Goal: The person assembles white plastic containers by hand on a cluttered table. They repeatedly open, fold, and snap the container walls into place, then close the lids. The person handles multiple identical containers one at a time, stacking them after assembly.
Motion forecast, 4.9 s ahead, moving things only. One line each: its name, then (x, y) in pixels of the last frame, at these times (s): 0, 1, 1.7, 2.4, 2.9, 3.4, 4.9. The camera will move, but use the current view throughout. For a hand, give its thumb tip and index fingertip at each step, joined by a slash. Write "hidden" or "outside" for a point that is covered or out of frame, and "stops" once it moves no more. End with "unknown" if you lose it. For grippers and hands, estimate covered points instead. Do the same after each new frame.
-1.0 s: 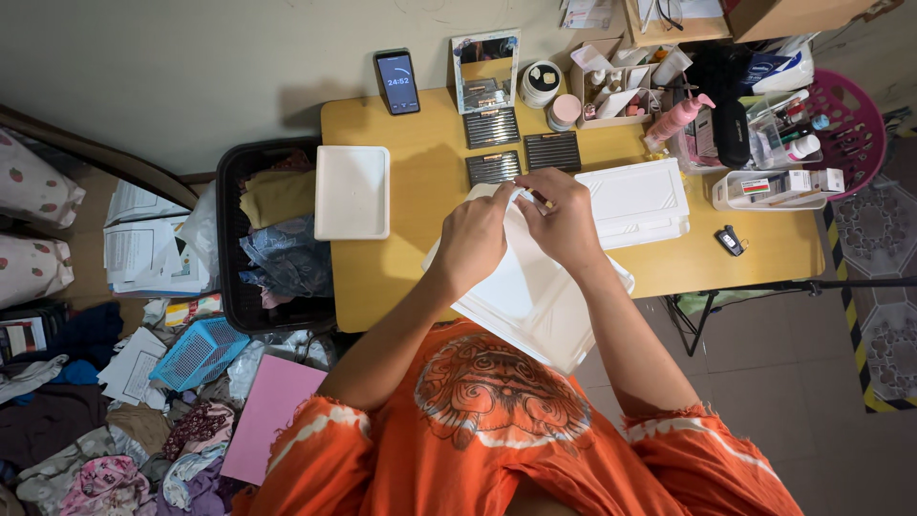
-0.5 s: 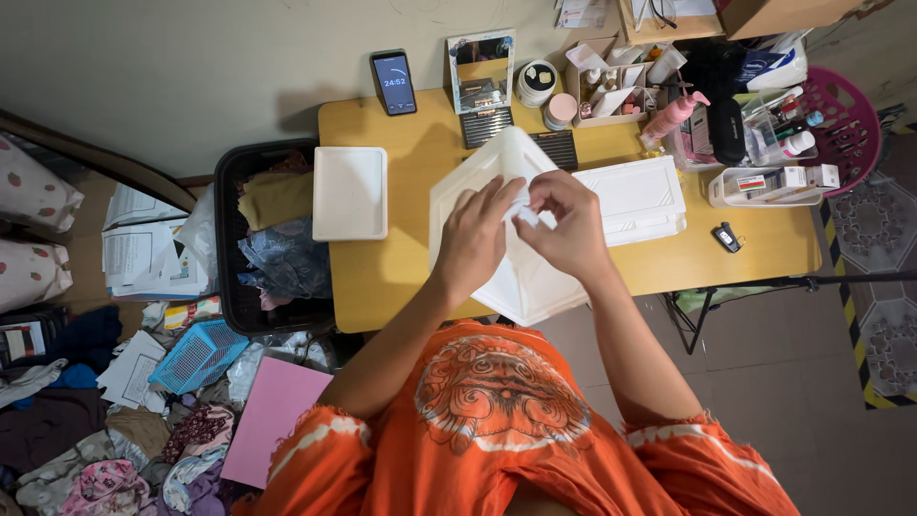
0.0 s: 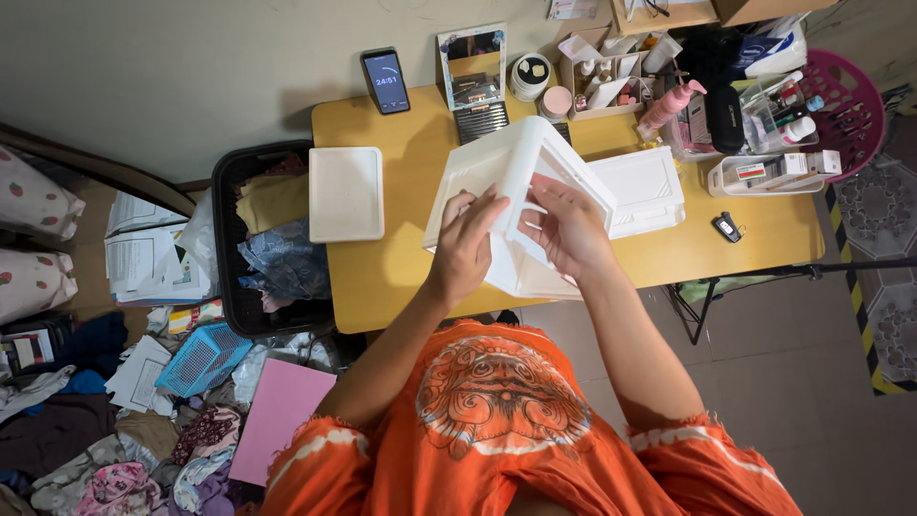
white foldable plastic container: (519, 209) (516, 202) (522, 221) (491, 218) (495, 239) (492, 246) (507, 240)
left hand: (483, 227)/(503, 200) (495, 241)/(518, 205) (478, 225)/(489, 189) (492, 222)/(503, 189) (468, 210)/(483, 180) (492, 199)/(492, 172) (449, 251)/(430, 234)
right hand: (539, 192)/(522, 182) (532, 180)/(522, 183) (517, 223)/(507, 231) (514, 215)/(502, 221) (507, 234)/(504, 217) (522, 229)/(516, 200) (543, 252)/(555, 236)

